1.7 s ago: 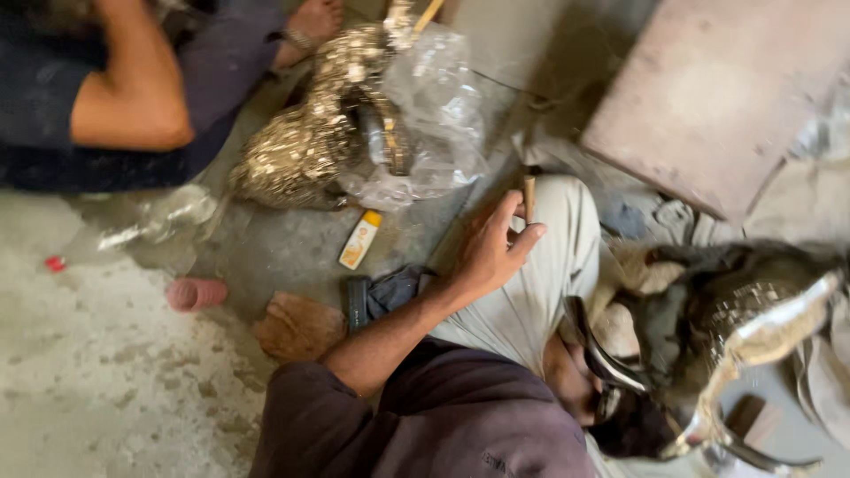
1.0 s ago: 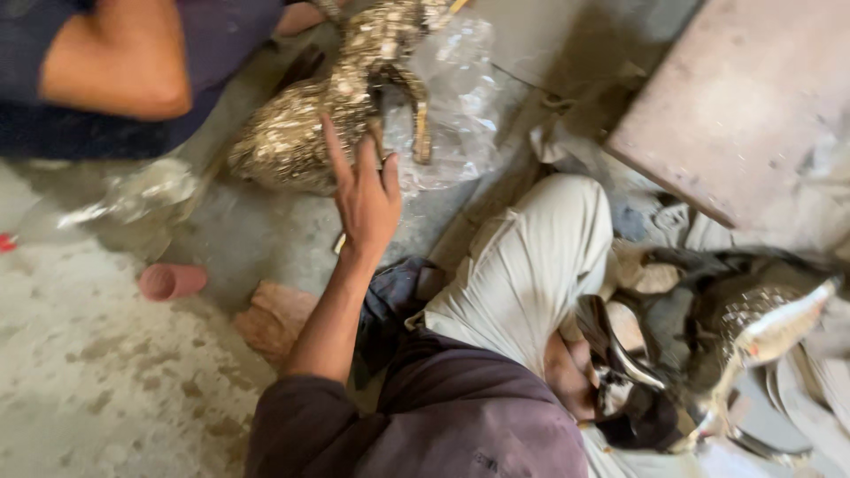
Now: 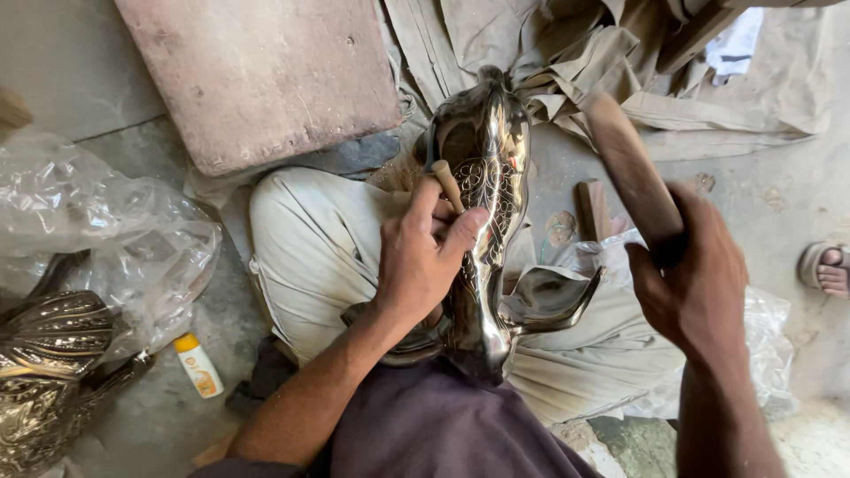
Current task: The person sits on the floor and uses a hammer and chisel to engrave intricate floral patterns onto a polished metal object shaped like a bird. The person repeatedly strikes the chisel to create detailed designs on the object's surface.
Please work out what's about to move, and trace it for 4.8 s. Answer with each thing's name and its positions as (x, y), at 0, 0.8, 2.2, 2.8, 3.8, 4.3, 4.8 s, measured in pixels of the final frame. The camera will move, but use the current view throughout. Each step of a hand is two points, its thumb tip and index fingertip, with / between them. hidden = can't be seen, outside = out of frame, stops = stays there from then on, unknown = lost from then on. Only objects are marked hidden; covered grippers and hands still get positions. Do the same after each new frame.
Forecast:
small engraving chisel: (450, 190) (464, 177) (557, 205) (542, 193) (482, 199) (555, 187) (582, 200)
wooden mallet stick: (651, 207) (580, 113) (663, 213) (673, 187) (631, 131) (724, 187) (675, 247)
left hand: (481, 210)/(456, 207) (488, 200)/(465, 194) (532, 237)/(548, 201) (530, 230)/(528, 199) (513, 214)/(488, 219) (559, 220)/(546, 186) (569, 235)/(566, 204)
right hand: (636, 250)/(667, 193) (624, 98)/(605, 67) (637, 250)/(658, 216) (651, 227)/(671, 185) (663, 138)/(647, 112) (728, 214)/(728, 170) (688, 286)/(676, 243)

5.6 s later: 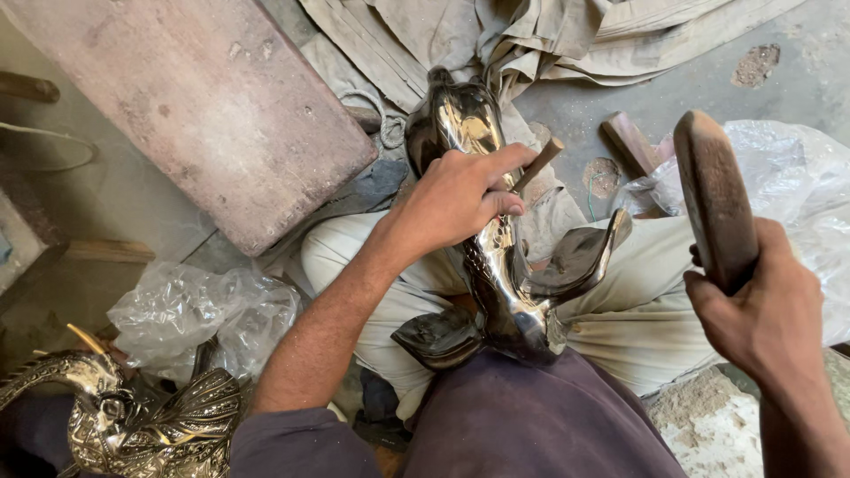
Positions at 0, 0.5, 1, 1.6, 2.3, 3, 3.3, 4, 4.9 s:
small engraving chisel: (535, 167) (522, 172) (499, 165) (403, 191) (402, 190) (409, 187) (395, 195) (416, 192) (458, 137)
wooden mallet stick: (724, 232) (687, 166) (658, 160) (576, 103) (434, 45) (455, 56) (530, 39) (428, 65) (630, 80)
left hand: (530, 202)/(540, 158) (515, 209)/(517, 168) (501, 211)/(488, 178) (431, 198)/(419, 204) (430, 198)/(419, 195) (439, 201)/(421, 203) (424, 198)/(410, 202) (443, 202)/(428, 204) (481, 174)/(460, 156)
right hand: (697, 278)/(738, 234) (660, 217)/(693, 167) (683, 192)/(656, 142) (590, 101)/(573, 81) (397, 46)/(399, 55) (449, 51)/(440, 50) (550, 32)/(545, 22) (423, 84)/(419, 58) (649, 109)/(618, 55)

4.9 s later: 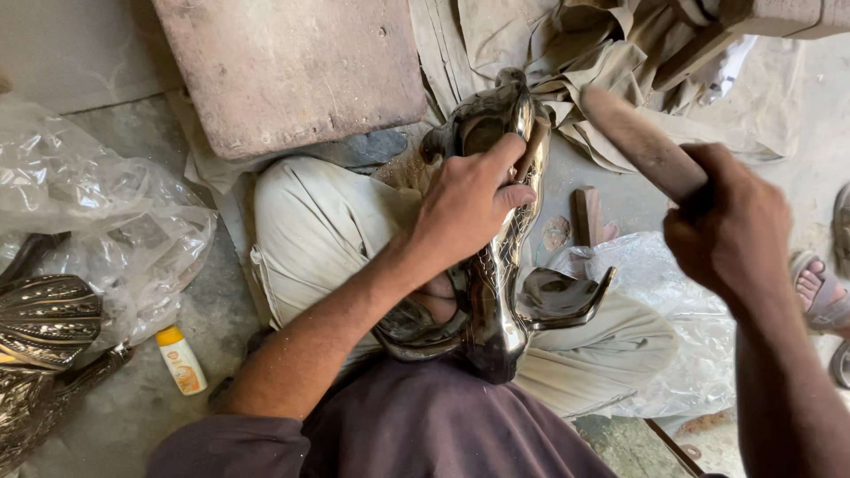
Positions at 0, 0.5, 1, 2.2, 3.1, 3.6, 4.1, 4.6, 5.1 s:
small engraving chisel: (529, 150) (555, 183) (539, 170) (504, 158) (478, 161) (493, 177) (429, 260) (442, 230) (434, 196)
wooden mallet stick: (677, 177) (695, 187) (710, 134) (664, 124) (657, 147) (622, 101) (672, 269) (676, 317) (664, 317)
left hand: (534, 194)/(517, 169) (532, 209)/(550, 182) (539, 209)/(540, 167) (518, 196)/(500, 169) (504, 192)/(477, 184) (515, 209)/(488, 201) (456, 285)/(443, 273) (462, 259)/(438, 240) (456, 226)/(433, 204)
right hand: (680, 205)/(678, 153) (653, 228)/(682, 188) (667, 187)/(693, 142) (701, 133)/(686, 104) (664, 144)/(662, 135) (653, 103)/(630, 51) (632, 283)/(677, 259) (654, 307)/(667, 303) (648, 287)/(665, 285)

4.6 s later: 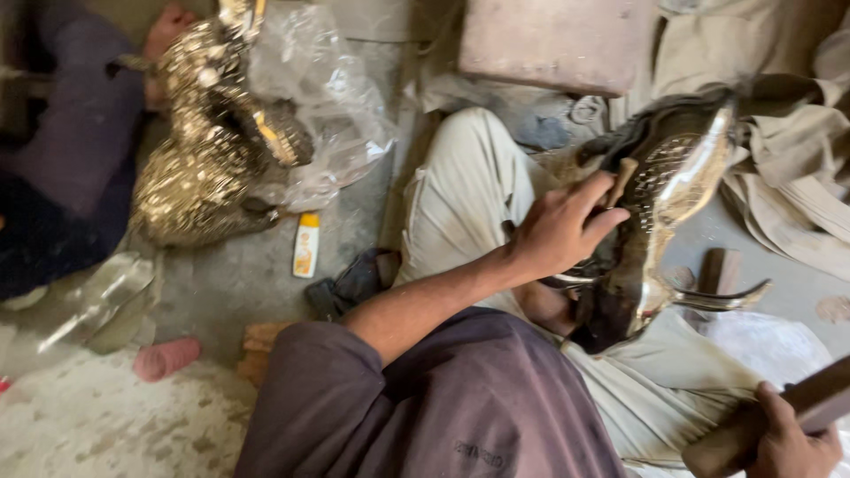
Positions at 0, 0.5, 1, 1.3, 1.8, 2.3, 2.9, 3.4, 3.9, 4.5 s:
small engraving chisel: (618, 186) (609, 171) (596, 191) (583, 196) (647, 148) (682, 147) (687, 155) (679, 163) (678, 166) (686, 172)
wooden mallet stick: (784, 416) (770, 408) (781, 415) (768, 406) (759, 374) outside (835, 155) (845, 152) (816, 173) (815, 179)
left hand: (625, 214)/(609, 194) (617, 201)/(603, 179) (610, 220)/(595, 203) (601, 223)/(585, 212) (666, 168)/(651, 154) (700, 166)/(681, 153) (701, 172)/(681, 163) (692, 182)/(673, 173) (692, 182)/(678, 169) (695, 188)/(687, 174)
right hand: (760, 395)/(776, 399) (760, 369)/(779, 375) (746, 399)/(761, 407) (735, 387)/(748, 397) (725, 368)/(743, 371) (846, 194)/outside outside outside outside outside

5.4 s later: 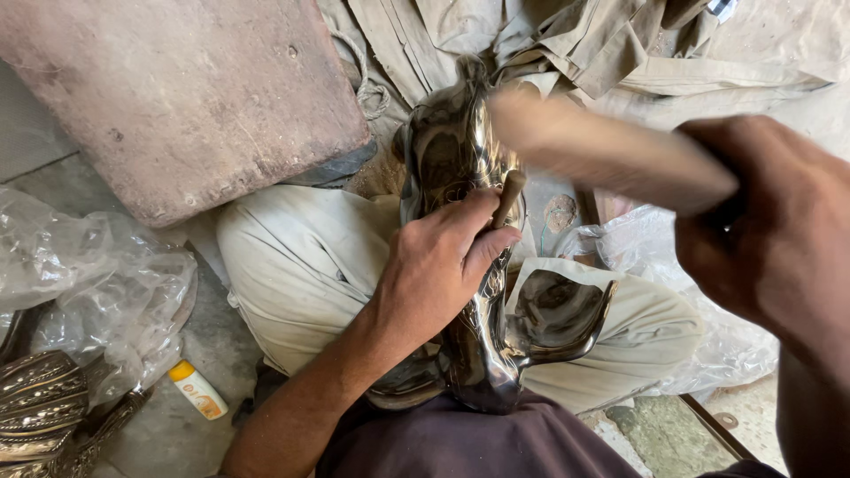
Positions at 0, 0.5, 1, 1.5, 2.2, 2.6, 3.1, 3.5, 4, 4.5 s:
small engraving chisel: (507, 200) (525, 193) (510, 169) (525, 176) (525, 177) (523, 176) (502, 172) (499, 179) (480, 172) (464, 176)
wooden mallet stick: (671, 173) (693, 160) (651, 192) (718, 155) (685, 184) (691, 178) (697, 167) (666, 166) (654, 106) (641, 150)
left hand: (517, 236)/(502, 207) (523, 235)/(509, 213) (521, 211)/(510, 154) (536, 216)/(518, 167) (518, 206)/(514, 179) (517, 206)/(512, 175) (509, 210)/(495, 181) (500, 218)/(488, 184) (487, 210)/(474, 177) (478, 203)/(458, 189)
right hand: (692, 184)/(696, 134) (684, 229)/(685, 166) (668, 216)/(664, 168) (718, 211)/(718, 138) (691, 219)/(699, 158) (706, 206)/(714, 146) (710, 202)/(702, 146) (690, 188)/(685, 139) (674, 144)/(658, 88) (678, 147)/(659, 98)

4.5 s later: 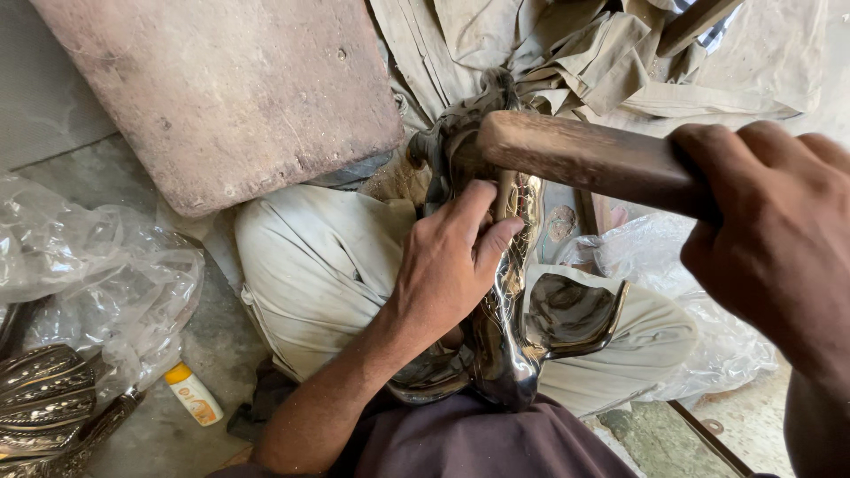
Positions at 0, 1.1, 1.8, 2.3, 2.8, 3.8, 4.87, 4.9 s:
small engraving chisel: (505, 195) (517, 193) (541, 202) (558, 214) (548, 200) (607, 222) (624, 220) (625, 217)
wooden mallet stick: (671, 178) (683, 161) (705, 172) (686, 235) (671, 234) (677, 308) (695, 319) (703, 321)
left hand: (518, 220)/(497, 206) (530, 226)/(511, 208) (544, 239)/(528, 208) (556, 253)/(547, 211) (556, 246)/(557, 182) (591, 262)/(601, 209) (591, 253)/(626, 220) (597, 252)/(626, 212)
right hand: (705, 177)/(689, 133) (714, 175)/(702, 118) (697, 216)/(707, 173) (693, 268)/(685, 216) (661, 247)/(676, 208) (646, 333)/(677, 307) (659, 349)/(692, 324) (662, 349)/(698, 327)

